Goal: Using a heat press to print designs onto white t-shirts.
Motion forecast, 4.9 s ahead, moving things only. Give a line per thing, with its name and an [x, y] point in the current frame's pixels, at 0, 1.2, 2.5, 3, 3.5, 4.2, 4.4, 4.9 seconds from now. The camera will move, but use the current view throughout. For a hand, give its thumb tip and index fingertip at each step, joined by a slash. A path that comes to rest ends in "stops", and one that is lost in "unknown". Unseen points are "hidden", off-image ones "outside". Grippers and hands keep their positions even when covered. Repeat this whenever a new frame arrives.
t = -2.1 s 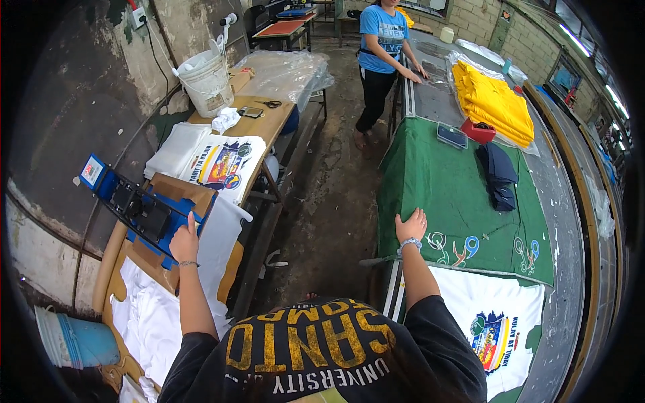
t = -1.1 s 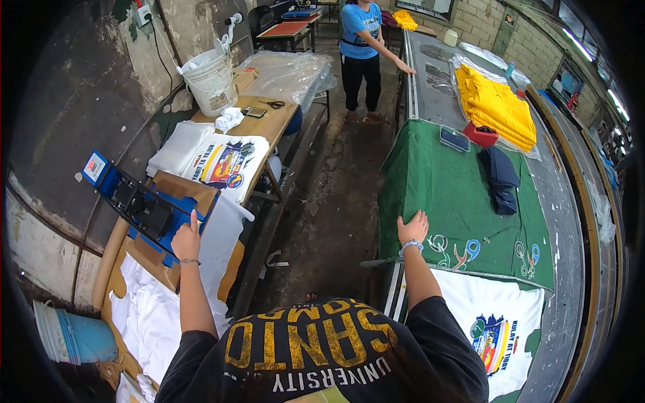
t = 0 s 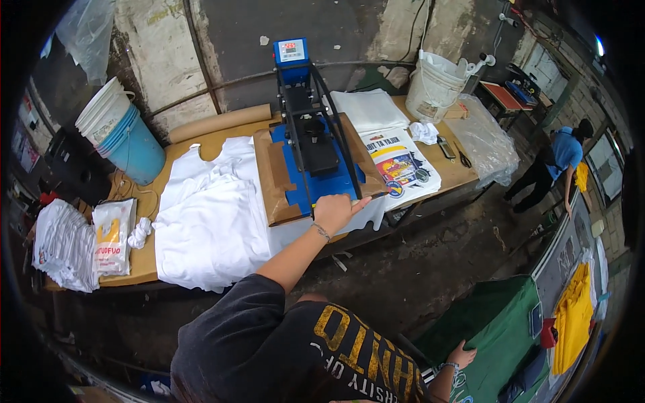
left hand: [368, 201]/[342, 211] [352, 189]/[340, 209] stops

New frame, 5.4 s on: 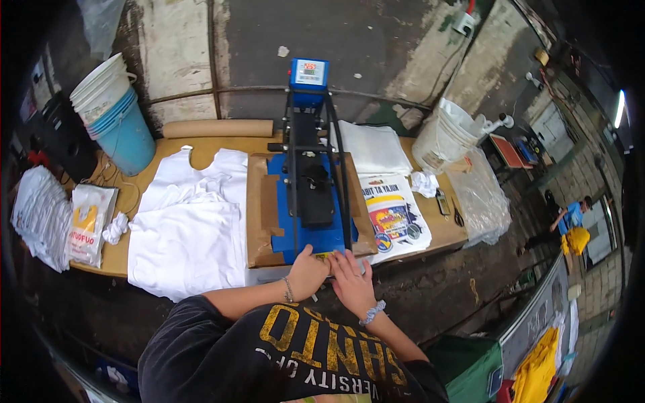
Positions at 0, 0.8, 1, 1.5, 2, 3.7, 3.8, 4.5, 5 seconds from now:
blue heat press with lever handle: [314, 199] [314, 190] [317, 163] stops
translucent white cover sheet: hidden hidden [359, 270] [319, 244] [380, 183] [377, 151] [377, 151] [377, 151] hidden
white shirt with colorful print: [272, 274] [272, 274] [272, 274] [272, 274] [272, 274] [312, 228] [313, 226] [319, 230] [270, 346]
left hand: [322, 278]/[321, 266] [340, 270]/[340, 249] [298, 279]/[288, 261] [302, 284]/[298, 277] [331, 286]/[326, 288] [207, 256]/[211, 251] [212, 249]/[225, 245] [176, 273]/[184, 263] outside
right hand: [337, 282]/[338, 262] [362, 267]/[363, 256] [397, 276]/[401, 269] [357, 249]/[351, 259] [395, 167]/[400, 162] [360, 247]/[349, 260] [364, 251]/[359, 267] [393, 248]/[388, 243] [257, 210]/[246, 215]

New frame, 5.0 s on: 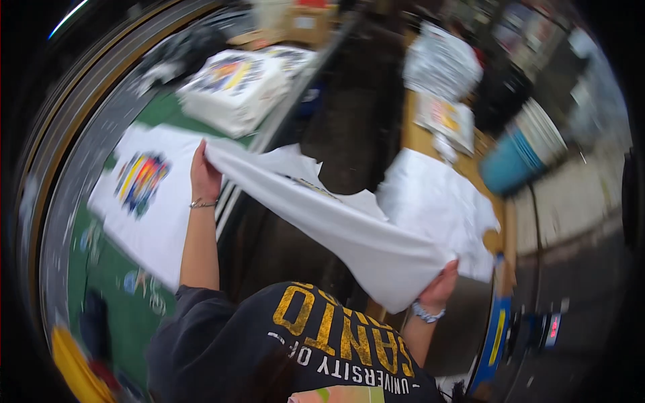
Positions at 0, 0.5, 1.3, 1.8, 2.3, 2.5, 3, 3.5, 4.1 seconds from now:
white shirt with colorful print: [328, 217] [163, 167] [90, 129] [127, 169] [155, 189] [159, 190] [166, 192] [179, 165] [179, 165]
plain white shirt: [438, 210] [438, 210] [438, 210] [438, 210] [438, 210] [438, 210] [438, 210] [438, 210] [434, 223]
left hand: [202, 144]/[213, 140] [64, 221]/[65, 213] [30, 191]/[33, 188] [90, 232]/[95, 231] [167, 264]/[159, 262] [175, 279]/[165, 277] [183, 290]/[167, 284] [219, 184]/[216, 176] [371, 160]/[375, 156]
right hand: [450, 261]/[446, 249] [309, 44]/[303, 40] [145, 35]/[143, 38] [184, 95]/[185, 99] [224, 151]/[221, 149] [239, 156]/[234, 154] [249, 157]/[245, 149] [339, 159]/[341, 156] [450, 281]/[452, 284]

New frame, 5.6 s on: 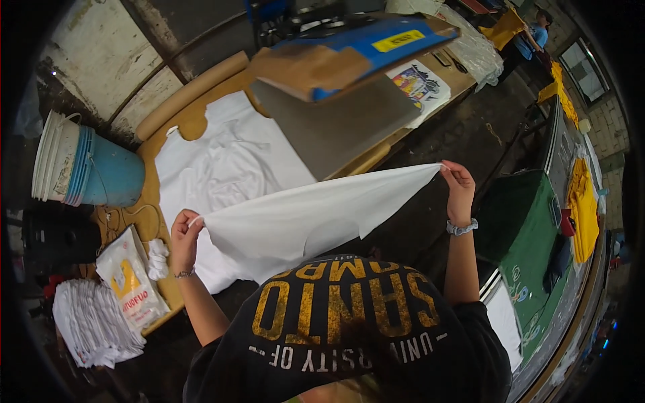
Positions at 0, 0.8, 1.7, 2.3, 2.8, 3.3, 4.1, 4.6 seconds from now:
plain white shirt: [317, 214] [381, 134] [370, 124] [382, 117] [336, 124] [348, 144] [372, 130] [352, 128]
left hand: [201, 221]/[199, 221] [257, 164]/[255, 163] [299, 194]/[311, 198] [298, 197]/[303, 200] [217, 98]/[223, 92] [216, 134]/[222, 128] [286, 190]/[292, 187] [292, 206]/[288, 207]
right hand: [443, 169]/[443, 164] [452, 80]/[448, 78] [419, 114]/[411, 127] [426, 105]/[421, 113] [359, 43]/[353, 47] [354, 46]/[347, 52] [418, 110]/[414, 116] [400, 121]/[402, 119]

